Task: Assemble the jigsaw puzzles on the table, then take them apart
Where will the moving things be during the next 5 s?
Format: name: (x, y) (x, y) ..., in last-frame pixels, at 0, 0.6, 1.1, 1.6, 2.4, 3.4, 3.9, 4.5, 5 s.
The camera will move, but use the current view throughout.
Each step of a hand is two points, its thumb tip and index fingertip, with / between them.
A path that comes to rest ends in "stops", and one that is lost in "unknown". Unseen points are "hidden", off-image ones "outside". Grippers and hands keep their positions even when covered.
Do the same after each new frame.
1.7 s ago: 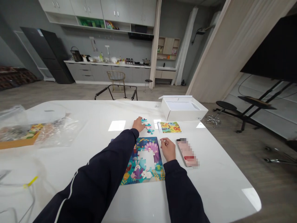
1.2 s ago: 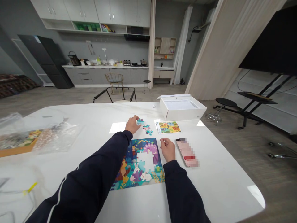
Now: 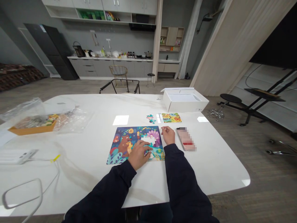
teal and purple jigsaw piece: (152, 120) (152, 120) (152, 120) (152, 121) (142, 128) (143, 140) (144, 140) (144, 140) hidden
pink and blue jigsaw piece: (150, 116) (150, 116) (150, 116) (150, 116) (150, 116) (150, 116) (150, 116) (153, 118) (141, 137)
left hand: (150, 152)/(153, 151) (149, 151)/(153, 151) (150, 148)/(152, 147) (152, 123)/(152, 119) (142, 131)/(146, 125) (143, 143)/(145, 142) (146, 128)/(147, 124) (151, 121)/(151, 117) (143, 140)/(144, 133)

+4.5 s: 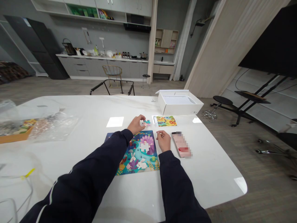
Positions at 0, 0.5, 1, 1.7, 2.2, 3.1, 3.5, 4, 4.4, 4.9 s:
pink and blue jigsaw piece: (147, 123) (133, 145) (133, 143) (141, 143) (143, 142) stops
left hand: (144, 126)/(145, 121) (135, 148)/(136, 141) (136, 147)/(134, 136) (134, 145)/(139, 141) (140, 146)/(140, 140) (134, 149)/(137, 140) (101, 156)/(104, 145) (93, 145)/(96, 144) (102, 140)/(104, 135) (102, 139)/(102, 134)
right hand: (158, 132)/(157, 133) (153, 133)/(152, 135) (143, 142)/(146, 142) (141, 144)/(143, 145) (142, 139)/(145, 142) (158, 133)/(157, 136) (151, 143)/(150, 136) (144, 138)/(145, 135) (143, 136)/(143, 132) (142, 138)/(142, 132)

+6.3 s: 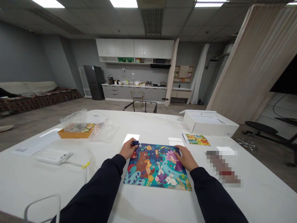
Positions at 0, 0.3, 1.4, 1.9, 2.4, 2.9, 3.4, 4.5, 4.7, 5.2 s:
stack of jigsaw pieces with dark blue corner piece: (135, 143) (137, 146) (135, 149) (134, 147) (134, 148) (135, 151) (135, 151) (134, 155) (134, 154) (133, 157)
left hand: (137, 146)/(136, 144) (136, 148)/(137, 147) (133, 155)/(139, 145) (136, 151)/(138, 147) (137, 152)/(137, 149) (135, 154)/(136, 152) (134, 153)/(136, 150) (133, 161)/(137, 153) (133, 161)/(137, 152) (133, 162)/(135, 157)
right hand: (175, 152)/(175, 147) (175, 152)/(175, 146) (176, 151)/(175, 143) (177, 151)/(174, 143) (177, 151)/(172, 148) (178, 152)/(175, 151) (178, 151)/(175, 150) (177, 151)/(176, 145) (177, 150)/(176, 144) (150, 164)/(146, 159)

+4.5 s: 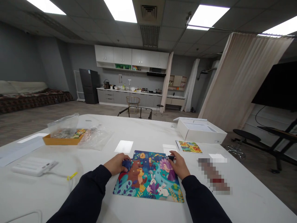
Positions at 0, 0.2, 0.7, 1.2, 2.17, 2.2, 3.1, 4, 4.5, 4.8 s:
stack of jigsaw pieces with dark blue corner piece: (127, 164) (127, 163) (125, 166) (122, 164) (118, 185) (118, 186) (119, 178) (124, 172) (126, 176) (127, 178)
left hand: (125, 170)/(130, 161) (125, 170)/(130, 160) (126, 171)/(128, 165) (125, 171)/(125, 164) (116, 195)/(124, 183) (116, 195)/(124, 183) (122, 182)/(123, 174) (128, 173)/(130, 164) (130, 175)/(130, 175) (130, 176)/(132, 178)
right hand: (170, 159)/(169, 152) (170, 158)/(169, 151) (143, 173)/(139, 167) (123, 184)/(123, 179) (119, 202)/(127, 175) (119, 202)/(127, 175) (130, 175)/(130, 183) (139, 194)/(138, 170) (141, 187)/(139, 186) (147, 172)/(147, 183)

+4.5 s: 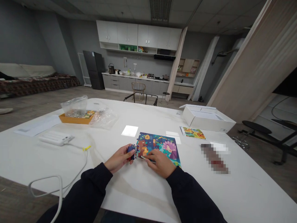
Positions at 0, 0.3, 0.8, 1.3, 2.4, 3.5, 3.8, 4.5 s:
stack of jigsaw pieces with dark blue corner piece: (133, 151) (134, 153) (142, 147) (147, 145) (149, 148) (153, 153) (150, 153) (154, 155)
left hand: (136, 150)/(136, 151) (136, 151)/(138, 153) (144, 143)/(146, 145) (148, 142)/(149, 142) (153, 146)/(153, 143) (155, 150)/(154, 148) (155, 149)/(154, 147) (158, 153)/(158, 153)
right hand: (146, 161)/(144, 160) (151, 150)/(151, 159) (153, 150)/(147, 145) (152, 152)/(150, 146) (151, 159)/(153, 139) (164, 158)/(159, 152) (163, 172)/(165, 150) (174, 157)/(170, 159)

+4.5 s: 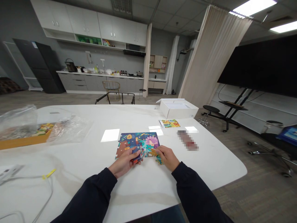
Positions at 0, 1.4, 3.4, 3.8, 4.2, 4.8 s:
stack of jigsaw pieces with dark blue corner piece: (138, 155) (145, 157) (144, 154) (145, 156) (147, 152) (146, 148)
left hand: (141, 151)/(141, 152) (148, 151)/(147, 151) (149, 149)/(148, 148) (150, 151)/(147, 150) (152, 148)/(149, 147) (150, 145)/(147, 145)
right hand: (157, 150)/(154, 153) (159, 155)/(154, 155) (158, 154)/(157, 143) (159, 154)/(160, 148) (157, 151)/(161, 146) (158, 148)/(163, 147)

